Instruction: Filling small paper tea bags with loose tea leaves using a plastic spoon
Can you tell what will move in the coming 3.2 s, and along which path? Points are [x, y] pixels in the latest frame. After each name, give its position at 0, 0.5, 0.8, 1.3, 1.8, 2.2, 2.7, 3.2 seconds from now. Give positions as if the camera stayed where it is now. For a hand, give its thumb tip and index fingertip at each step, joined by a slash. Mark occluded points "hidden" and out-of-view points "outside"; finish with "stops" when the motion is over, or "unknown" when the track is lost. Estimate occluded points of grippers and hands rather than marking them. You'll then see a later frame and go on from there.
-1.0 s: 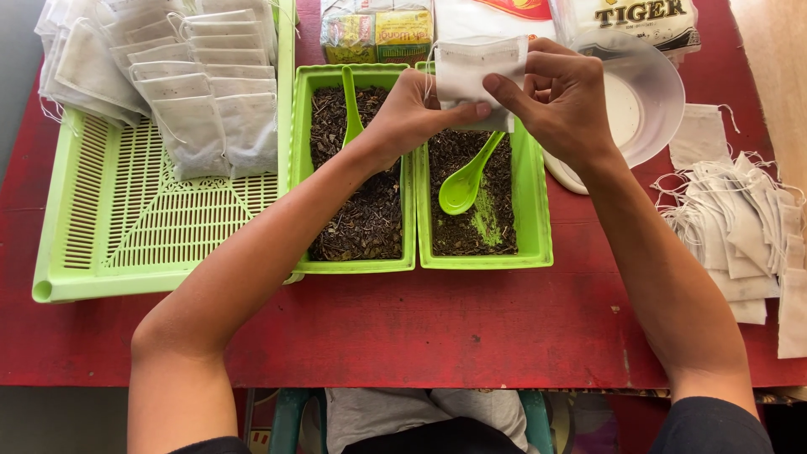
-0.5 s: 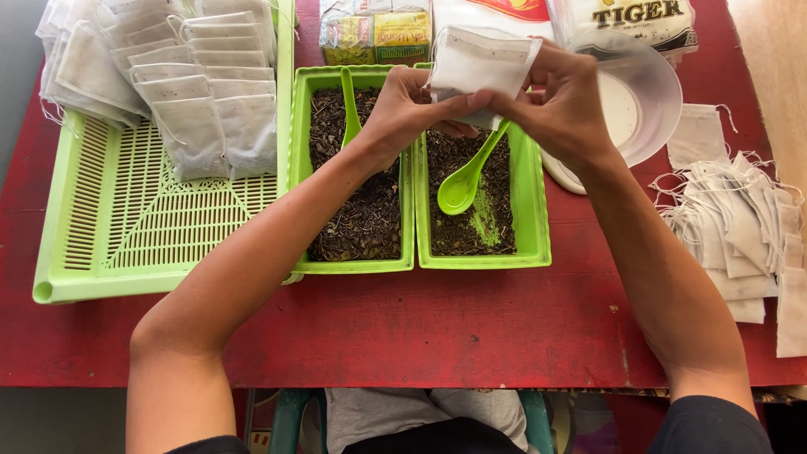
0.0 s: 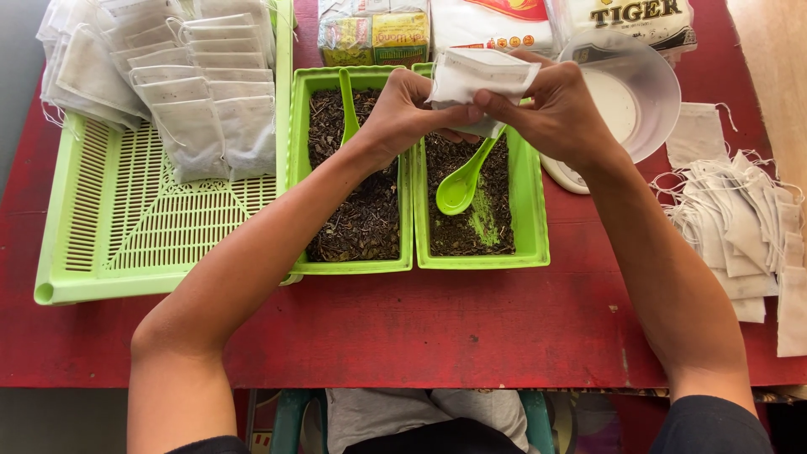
white drawstring tea bag: [480, 86] [485, 89] [487, 100] [487, 99] [491, 110] [474, 81] [476, 72] [468, 75]
left hand: [476, 118]/[471, 122] [476, 124]/[460, 141] [480, 128]/[475, 134] [479, 128]/[469, 144] [488, 137]/[467, 152] [477, 112]/[434, 137] [469, 94]/[473, 82] [466, 95]/[467, 88]
right hand: [479, 99]/[476, 98] [461, 127]/[464, 111] [469, 112]/[470, 95] [451, 141]/[460, 111] [468, 100]/[470, 85] [480, 102]/[493, 91] [485, 92]/[490, 92] [481, 90]/[490, 95]

